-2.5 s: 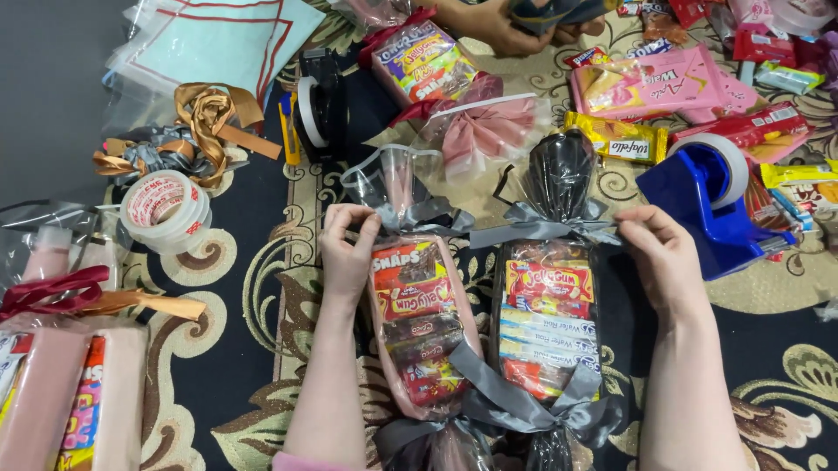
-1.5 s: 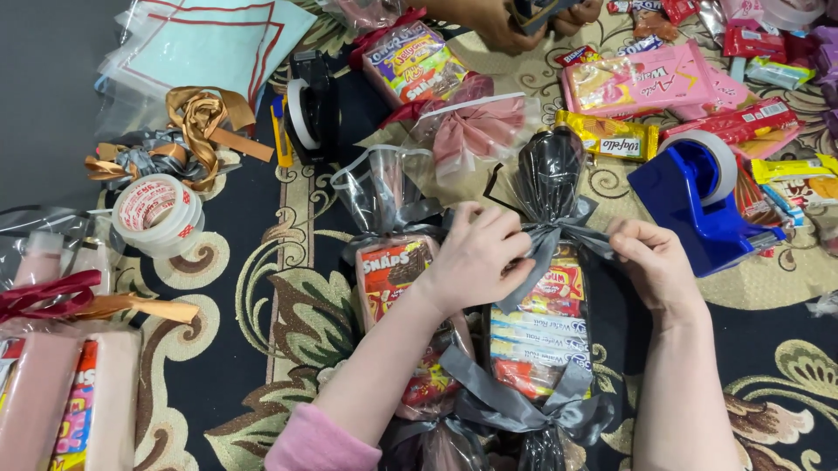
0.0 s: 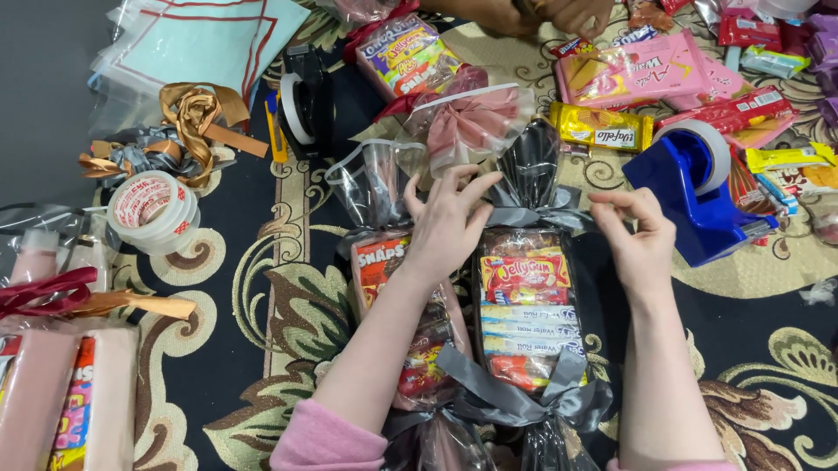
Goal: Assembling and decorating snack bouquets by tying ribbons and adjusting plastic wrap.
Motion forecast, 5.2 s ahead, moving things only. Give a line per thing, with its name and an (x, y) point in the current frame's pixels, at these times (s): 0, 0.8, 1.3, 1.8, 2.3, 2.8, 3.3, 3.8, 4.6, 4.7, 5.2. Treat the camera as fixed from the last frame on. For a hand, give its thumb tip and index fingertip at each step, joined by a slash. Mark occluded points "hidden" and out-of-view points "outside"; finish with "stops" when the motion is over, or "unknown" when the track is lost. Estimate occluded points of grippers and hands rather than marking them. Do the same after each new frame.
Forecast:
left hand: (489, 204)/(498, 178) (533, 248)/(520, 244) (489, 207)/(488, 205) (514, 249)/(512, 257) (486, 362)/(482, 360) (503, 425)/(471, 398) (468, 389)/(455, 406) (473, 419)/(454, 417) (485, 394)/(494, 391) (498, 368)/(506, 370) (590, 401)/(572, 413)
right hand: (592, 206)/(593, 194) (556, 232)/(547, 230) (561, 248)/(568, 227) (633, 198)/(630, 179) (580, 253)/(562, 249) (567, 328)/(605, 329) (584, 413)/(636, 398) (601, 396)/(606, 395) (641, 388)/(644, 401) (650, 406)/(613, 406) (664, 423)/(609, 408)

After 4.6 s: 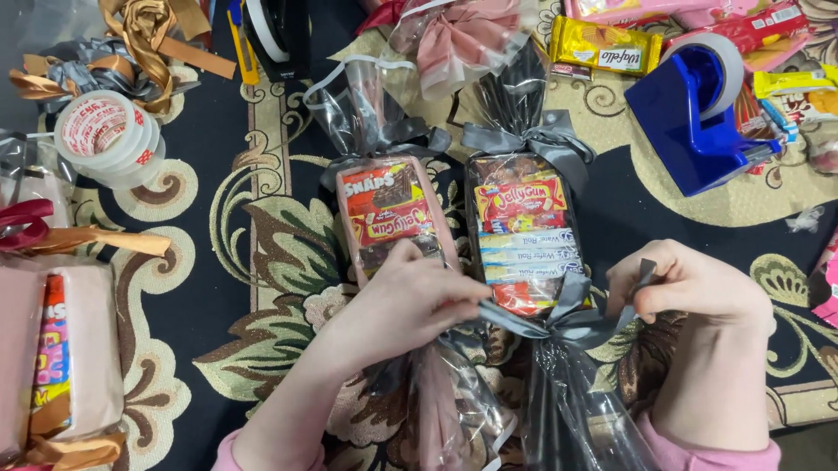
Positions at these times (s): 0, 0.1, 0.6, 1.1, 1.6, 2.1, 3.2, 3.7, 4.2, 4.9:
black snack bouquet with grey ribbons: (524, 233) (524, 233) (526, 232) (525, 232) (526, 228) (525, 226) (517, 215) stops
left hand: (480, 316)/(489, 314) (494, 290)/(503, 292) (586, 317)/(568, 329) (546, 299)/(509, 311) (530, 273)/(535, 291) (514, 262)/(512, 279) (434, 324)/(414, 322) (386, 334)/(396, 314) (352, 325)/(368, 322) (344, 342)/(345, 335)
right hand: (635, 305)/(634, 320) (646, 319)/(604, 325) (661, 332)/(602, 325) (609, 333)/(616, 340) (605, 334)/(624, 335) (598, 339)/(624, 339) (538, 273)/(525, 268) (447, 356)/(476, 339) (453, 323)/(459, 320) (461, 329)/(462, 317)

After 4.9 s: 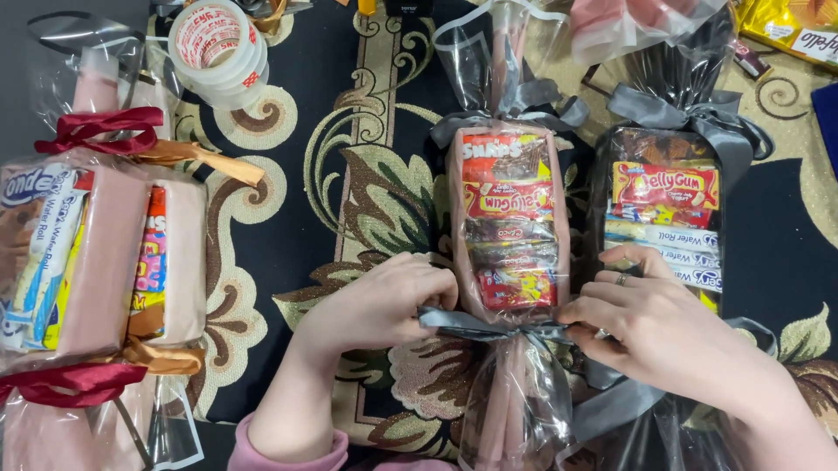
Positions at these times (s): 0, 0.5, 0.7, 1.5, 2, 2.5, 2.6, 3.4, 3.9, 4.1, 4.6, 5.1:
left hand: (433, 321)/(437, 314) (446, 299)/(469, 304) (454, 308)/(469, 290) (447, 321)/(433, 328) (442, 294)/(445, 274) (482, 316)/(477, 311) (489, 307)/(482, 302) (469, 268)/(471, 263) (467, 355)/(460, 351) (477, 307)/(478, 299) (491, 297)/(499, 296) (463, 290)/(484, 277)
right hand: (565, 337)/(566, 324) (565, 336)/(556, 335) (558, 346)/(549, 318) (541, 348)/(570, 351) (580, 316)/(552, 294) (548, 359)/(577, 353) (550, 388)/(578, 383) (544, 338)/(548, 310) (547, 267)/(571, 257) (552, 279)/(550, 263) (508, 313)/(512, 311) (551, 312)/(577, 291)

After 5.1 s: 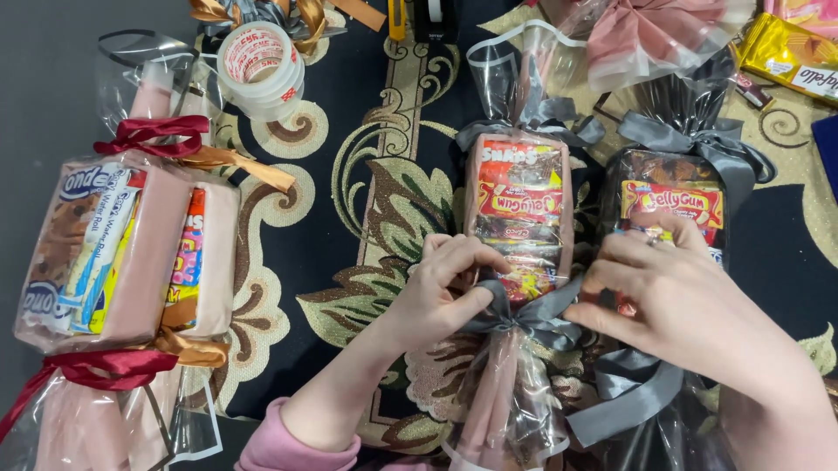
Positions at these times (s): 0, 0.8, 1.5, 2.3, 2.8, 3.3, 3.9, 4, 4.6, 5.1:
pink snack bouquet with grey ribbons: (519, 226) (519, 238) stops
left hand: (484, 291)/(504, 279) (483, 131)/(493, 141) (477, 107)/(472, 87) (507, 112)/(504, 115) (487, 103)/(489, 87) (494, 126)/(493, 94) (491, 120)/(488, 108) (492, 119)/(495, 120) (461, 108)/(466, 97) (473, 113)/(483, 110)
right hand: (567, 315)/(591, 297) (569, 235)/(560, 192) (504, 138)/(505, 122) (506, 151)/(516, 129) (517, 135)/(516, 124) (525, 129)/(522, 122) (521, 132)/(517, 127) (527, 123)/(521, 123) (693, 36)/outside (829, 163)/(790, 184)

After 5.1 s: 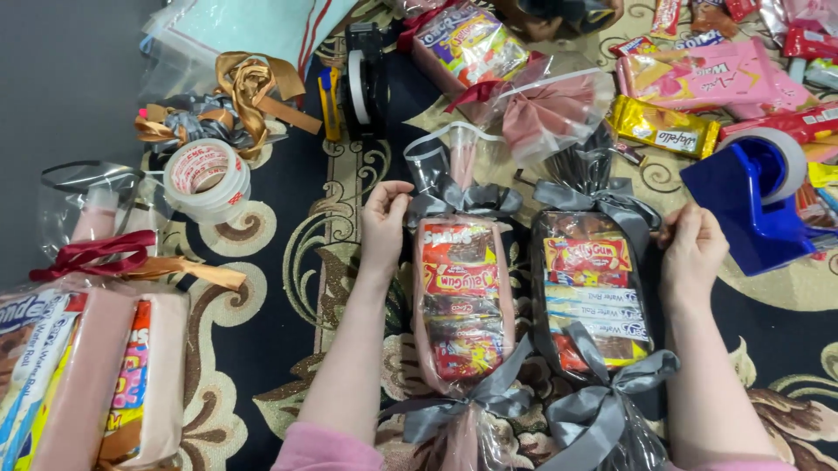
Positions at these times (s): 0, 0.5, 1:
left hand: (403, 195)/(412, 191) (413, 192)/(425, 187) (422, 197)/(434, 193)
right hand: (692, 203)/(671, 222) (624, 220)/(626, 214) (659, 205)/(648, 193)

